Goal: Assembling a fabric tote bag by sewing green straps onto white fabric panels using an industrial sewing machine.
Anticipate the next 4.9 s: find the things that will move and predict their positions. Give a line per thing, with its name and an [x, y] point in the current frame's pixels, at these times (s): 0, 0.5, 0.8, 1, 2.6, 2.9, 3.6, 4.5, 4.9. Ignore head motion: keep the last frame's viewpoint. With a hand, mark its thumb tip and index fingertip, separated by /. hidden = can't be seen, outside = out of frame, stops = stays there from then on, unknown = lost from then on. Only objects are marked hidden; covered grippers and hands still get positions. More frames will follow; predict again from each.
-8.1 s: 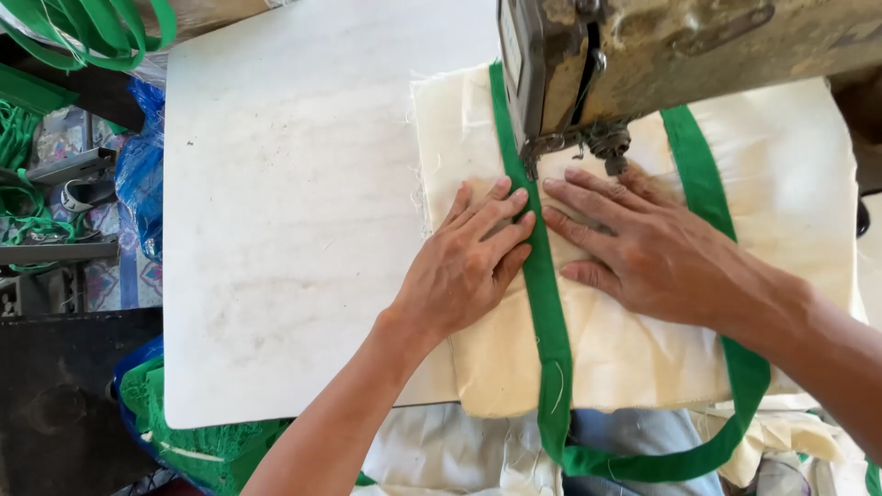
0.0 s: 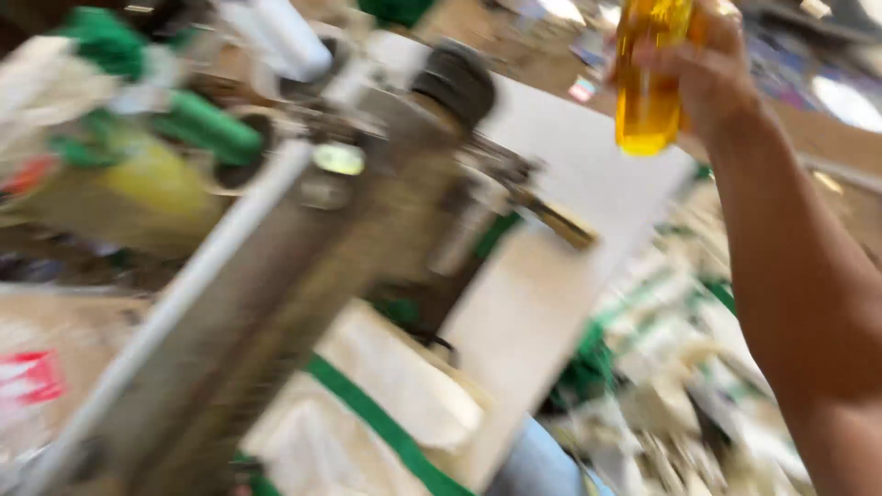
white fabric tote panel with green strap: [358, 420] [358, 420] [358, 420] [358, 420] [321, 477] [305, 471] outside outside outside
bottle of yellow liquid: [650, 76] [745, 476] [676, 448] [654, 442] hidden hidden hidden hidden hidden
right hand: [641, 66]/[636, 25] [725, 473]/[757, 452] [654, 447]/[683, 436] [646, 426]/[656, 429] unknown

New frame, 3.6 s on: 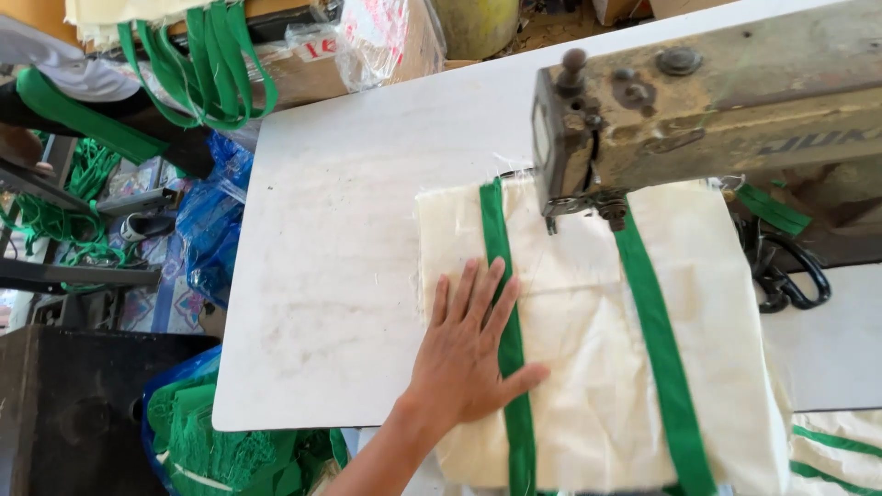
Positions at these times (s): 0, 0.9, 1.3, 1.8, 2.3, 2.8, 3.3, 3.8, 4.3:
white fabric tote panel with green strap: [586, 331] [517, 363] [477, 353] [335, 343] [316, 353] [433, 355] [358, 310] [297, 367] [403, 284]
left hand: [547, 367]/[516, 276] [475, 418]/[455, 319] [534, 407]/[524, 347] [363, 387]/[347, 347] [249, 371]/[268, 333] [430, 356]/[399, 288] [404, 339]/[422, 260] [328, 307]/[293, 268] [449, 321]/[472, 250]
right hand: [813, 348]/[787, 339] [622, 376]/[663, 307] [490, 416]/[476, 396] [460, 331]/[441, 292] [576, 324]/[580, 281] [590, 339]/[602, 305] [548, 389]/[545, 346] [518, 418]/[493, 366] [557, 446]/[539, 376]

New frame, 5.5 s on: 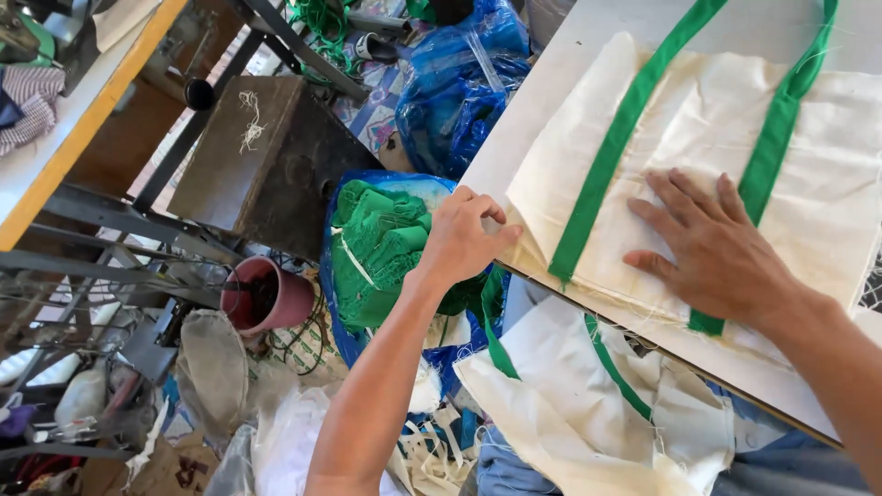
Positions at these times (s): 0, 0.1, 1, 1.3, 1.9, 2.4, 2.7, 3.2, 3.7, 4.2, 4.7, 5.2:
white fabric tote panel with green strap: [696, 193] [694, 190] [705, 212] [705, 212] [705, 212] [637, 196] [622, 189] [682, 204] [679, 202] [688, 201] [705, 199] [704, 197]
left hand: [519, 228]/[501, 228] [513, 226]/[501, 232] [539, 232]/[517, 149] [652, 188]/[625, 142] [675, 86]/[634, 58] [705, 169]/[726, 121] [702, 163]/[711, 113] [814, 297]/[760, 275] [779, 279]/[759, 272] [785, 264]/[768, 255] [808, 263]/[794, 270] [812, 357]/[816, 259]
right hand: [630, 257]/[631, 200] [629, 257]/[632, 199] [624, 258]/[629, 195] [624, 269]/[636, 203] [620, 285]/[635, 216] [705, 189]/[705, 192] [776, 347]/[836, 256] [819, 325]/[844, 309] [837, 290]/[853, 285] [862, 291]/[840, 260] [847, 288]/[835, 269] [840, 289]/[831, 262]

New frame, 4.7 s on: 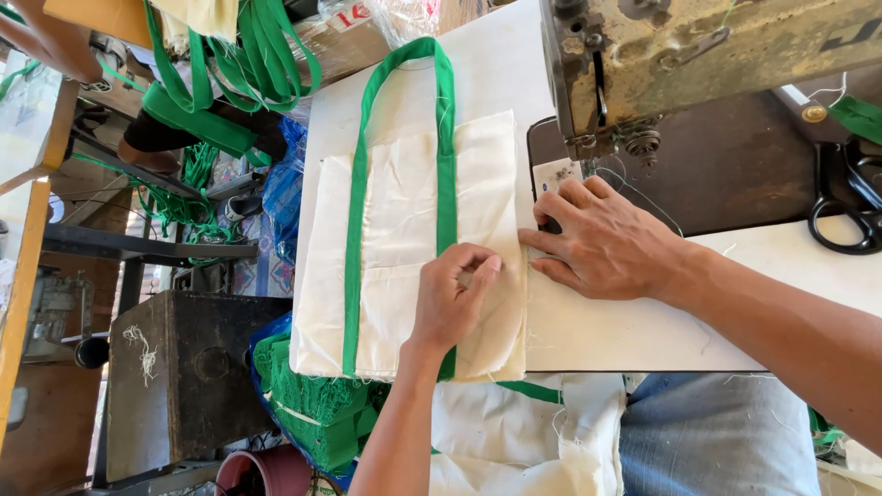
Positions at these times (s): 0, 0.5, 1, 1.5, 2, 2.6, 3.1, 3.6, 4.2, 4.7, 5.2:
white fabric tote panel with green strap: [411, 256] [405, 258] [401, 258] [401, 258] [396, 271] [402, 297] [387, 319] [373, 312] stops
left hand: [497, 261]/[499, 267] [542, 328]/[511, 249] [550, 367]/[510, 247] [514, 364]/[515, 364] [536, 400]/[526, 382] [509, 225]/[499, 181] [510, 260]/[499, 205] [504, 256]/[493, 204] [504, 256]/[495, 205] [515, 264]/[503, 190] [519, 268]/[507, 190]
right hand: [532, 263]/[534, 243] [533, 262]/[533, 237] [541, 274]/[526, 246] [535, 268]/[524, 245] [526, 297]/[494, 238] [530, 306]/[544, 236] [518, 290]/[537, 224] [506, 310]/[520, 237] [500, 308]/[503, 215] [492, 289]/[524, 205] [493, 287]/[525, 199]

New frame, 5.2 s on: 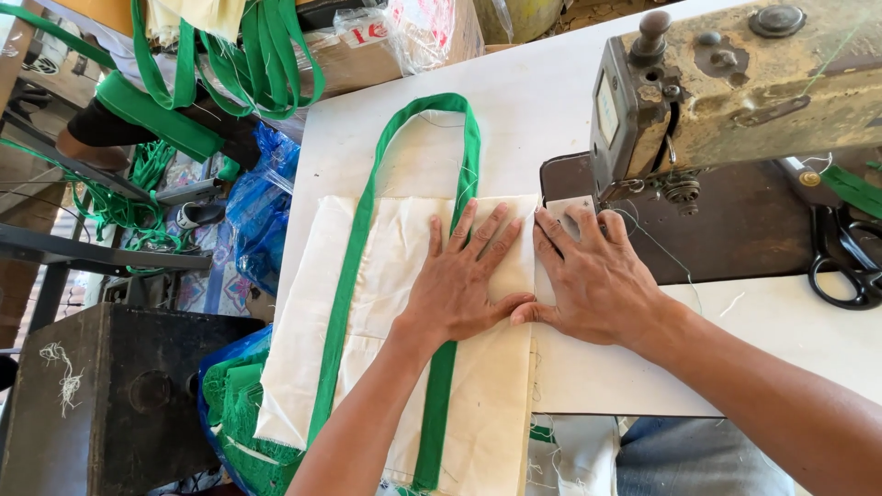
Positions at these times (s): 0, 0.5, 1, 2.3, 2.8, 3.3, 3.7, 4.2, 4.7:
white fabric tote panel with green strap: [402, 335] [402, 335] [402, 335] [402, 335] [402, 335] [402, 335] [402, 335] [402, 335] [602, 317]
cream tote panel with pocket and green strap: [572, 460] [572, 460] [572, 460] outside [422, 293] [417, 283] [420, 284] [422, 279] [438, 321]
left hand: [531, 302]/[522, 223] [536, 297]/[526, 223] [506, 304]/[500, 280] outside [511, 144]/[507, 149] [529, 146]/[516, 156] [530, 146]/[514, 154] [535, 140]/[529, 145] [539, 228]/[537, 182]
right hand: [507, 320]/[539, 234] [510, 326]/[533, 229] outside outside [517, 406]/[513, 376] [530, 417]/[518, 400] [525, 414]/[516, 404] [524, 436]/[537, 399] [576, 463]/[588, 468]

